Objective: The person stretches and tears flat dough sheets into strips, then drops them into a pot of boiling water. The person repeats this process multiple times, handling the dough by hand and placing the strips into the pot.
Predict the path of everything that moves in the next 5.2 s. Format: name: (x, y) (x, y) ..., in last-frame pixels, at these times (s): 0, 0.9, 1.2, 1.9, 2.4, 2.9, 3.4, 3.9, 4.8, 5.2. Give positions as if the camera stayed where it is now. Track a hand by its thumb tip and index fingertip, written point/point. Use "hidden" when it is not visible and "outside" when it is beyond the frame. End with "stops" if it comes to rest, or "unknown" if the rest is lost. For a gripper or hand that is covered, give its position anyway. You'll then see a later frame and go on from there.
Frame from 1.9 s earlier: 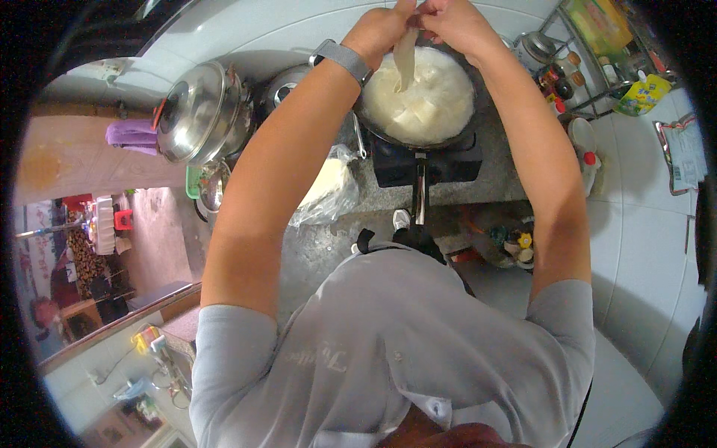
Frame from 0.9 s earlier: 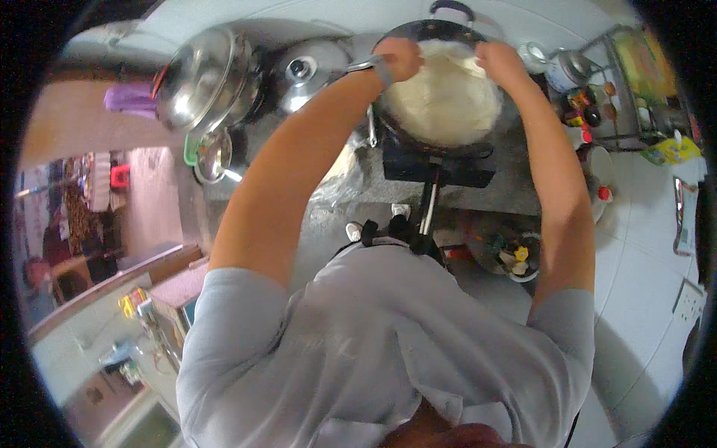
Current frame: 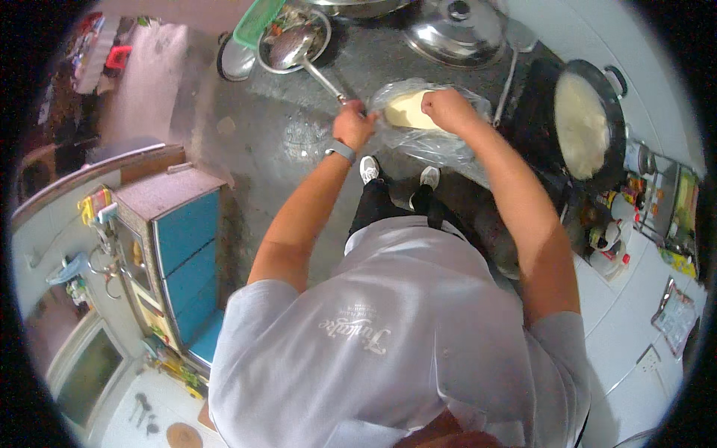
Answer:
flat dough sheet: (408, 111) (459, 113) (462, 119) (456, 114) (509, 115) (424, 72) (435, 34) (559, 51) (593, 104) (590, 101)
left hand: (375, 112)/(361, 107) (373, 118)/(370, 118) (374, 113)/(370, 113) (373, 108)/(369, 105) (374, 107)/(363, 98) (448, 104)/(438, 74) (392, 17)/(434, 9) (552, 18)/(583, 30) (568, 55)/(582, 60) (562, 43)/(577, 49)
right hand: (427, 110)/(431, 109) (399, 114)/(410, 115) (405, 115)/(412, 115) (494, 112)/(491, 108) (541, 115)/(540, 111) (424, 90)/(420, 81) (479, 84)/(412, 59) (629, 130)/(627, 97) (637, 181)/(636, 162) (641, 175)/(637, 156)

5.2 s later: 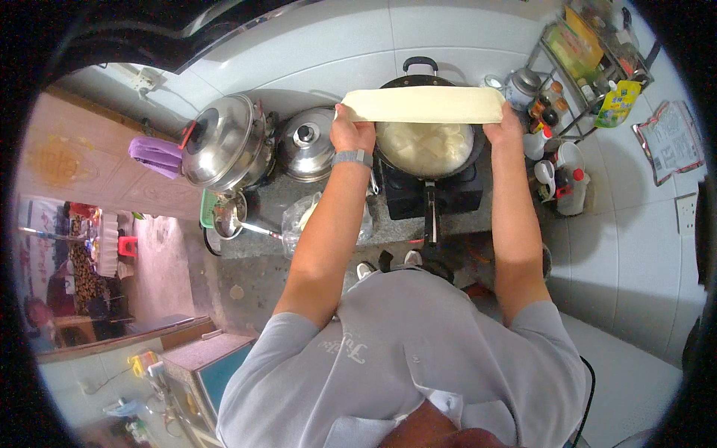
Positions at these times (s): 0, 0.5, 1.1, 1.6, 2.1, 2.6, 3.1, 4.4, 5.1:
flat dough sheet: (422, 105) (418, 112) (403, 107) (394, 113) (375, 115) (367, 123) (241, 86) (196, 393) (188, 380)
left hand: (335, 106)/(349, 95) (309, 107)/(323, 94) (255, 123)/(265, 115) (221, 150)/(230, 140) (191, 160)/(197, 151) (183, 163)/(188, 155) (50, 137)/(55, 121) (168, 377)/(175, 367) (157, 374)/(164, 366)
right hand: (509, 102)/(493, 94) (521, 100)/(514, 101) (557, 102)/(554, 101) (563, 108)/(554, 104) (557, 105)/(549, 102) (542, 95)/(539, 94) (471, 77)/(458, 76) (159, 382)/(153, 376) (143, 368)/(149, 365)

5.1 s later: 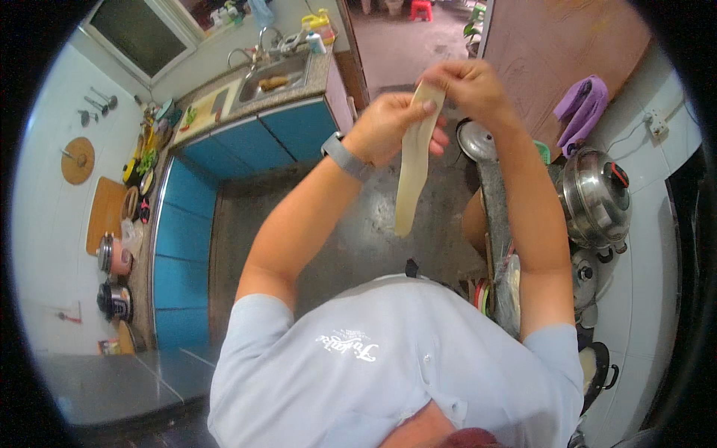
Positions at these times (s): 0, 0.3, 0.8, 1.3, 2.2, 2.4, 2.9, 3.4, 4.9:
flat dough sheet: (414, 157) (411, 120) (377, 108) (404, 210) (427, 167) (418, 191) (462, 231) (496, 317) (525, 332)
left hand: (431, 106)/(439, 120) (406, 36)/(420, 46) outside (263, 35)/(272, 42) (407, 162)/(410, 177) (408, 176)/(405, 191) (423, 212)/(415, 223) (505, 268)/(490, 273) (508, 323)/(505, 318)
right hand: (431, 76)/(423, 82) (405, 158)/(390, 149) (412, 199)/(407, 199) (408, 206)/(398, 204) (413, 165)/(426, 152) (415, 181)/(425, 169) (472, 227)/(480, 222) (510, 316)/(513, 306) (549, 351)/(550, 328)

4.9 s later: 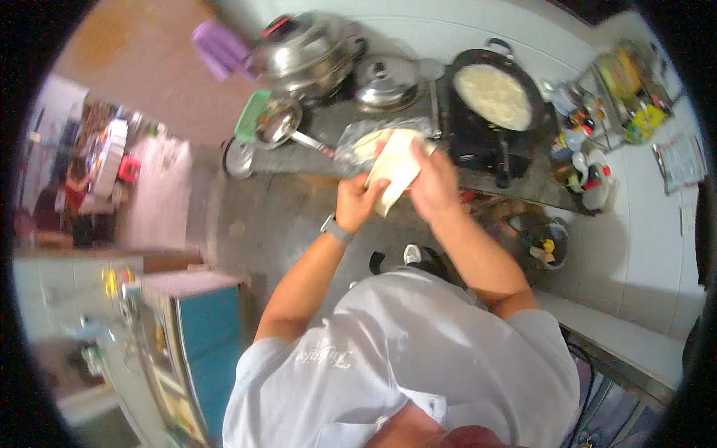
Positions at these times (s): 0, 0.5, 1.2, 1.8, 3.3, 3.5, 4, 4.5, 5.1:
flat dough sheet: (395, 166) (289, 187) (236, 190) (210, 200) (194, 279) (214, 282) (213, 259) (218, 254) (237, 271)
left hand: (385, 183)/(382, 183) (297, 244)/(300, 244) (259, 286)/(267, 290) (237, 282)/(249, 283) (205, 358)/(197, 350) (198, 364)/(193, 356) (200, 389)/(196, 383) (178, 377)/(176, 372) (178, 383)/(177, 381)
right hand: (415, 141)/(393, 136) (291, 110)/(278, 108) (227, 15)/(212, 29) (163, 75)/(153, 95) (187, 124)/(167, 143) (228, 110)/(213, 122) (285, 47)/(279, 49) (312, 61)/(305, 58) (340, 82)/(341, 80)

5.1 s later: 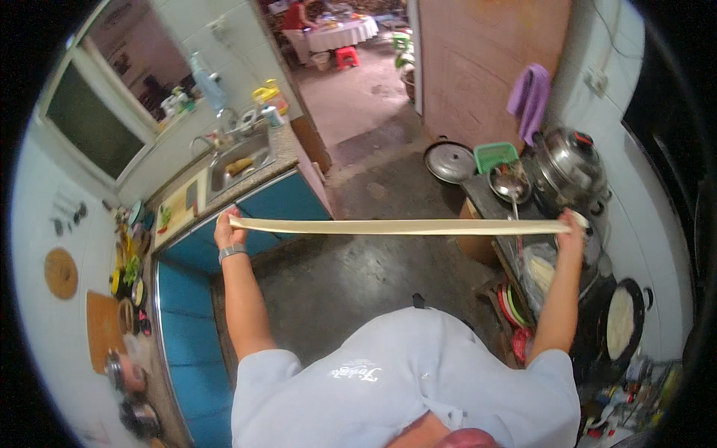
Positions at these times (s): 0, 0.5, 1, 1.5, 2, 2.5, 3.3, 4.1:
flat dough sheet: (401, 227) (388, 237) (302, 229) (335, 201) (342, 212) (388, 188) (381, 192) (370, 169)
left hand: (223, 211)/(225, 210) (188, 204)/(189, 203) (176, 143)/(183, 140) (339, 148)/(358, 165) (348, 159)/(369, 177) (399, 178)/(412, 195) (369, 123)/(402, 129) (281, 74)/(304, 70)
right hand: (568, 211)/(569, 211) (529, 231)/(528, 227) (485, 262)/(481, 260) (370, 170)/(343, 165) (376, 180)/(357, 162) (400, 118)/(398, 120) (410, 176)/(385, 180) (419, 240)/(411, 244)

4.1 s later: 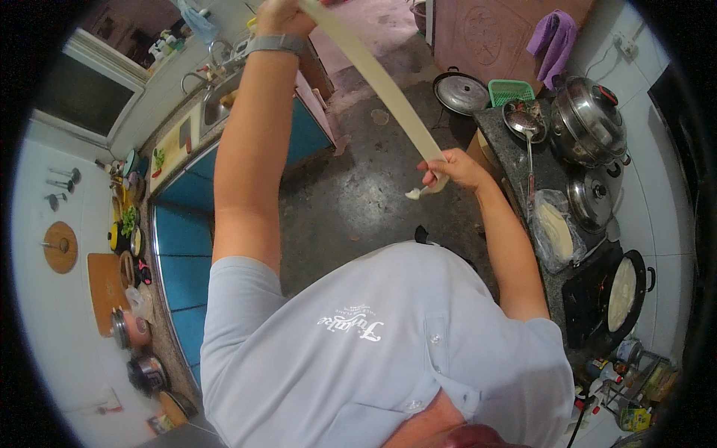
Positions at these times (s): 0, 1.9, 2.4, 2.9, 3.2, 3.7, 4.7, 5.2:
flat dough sheet: (381, 84) (448, 106) (432, 164) (434, 186) (431, 182) (424, 145) (212, 204) (357, 194)
left hand: outside (432, 139)/(445, 134) (444, 147)/(443, 157) (440, 158)/(442, 162) (434, 157)/(441, 161) (294, 119)/(295, 125) (197, 176)/(202, 179) (317, 150)/(327, 148)
right hand: (431, 166)/(423, 170) (469, 81)/(452, 43) (449, 137)/(448, 125) (450, 158)/(447, 158) (442, 164)/(439, 161) (587, 152)/(582, 153) (604, 118)/(596, 114) (398, 152)/(396, 141)

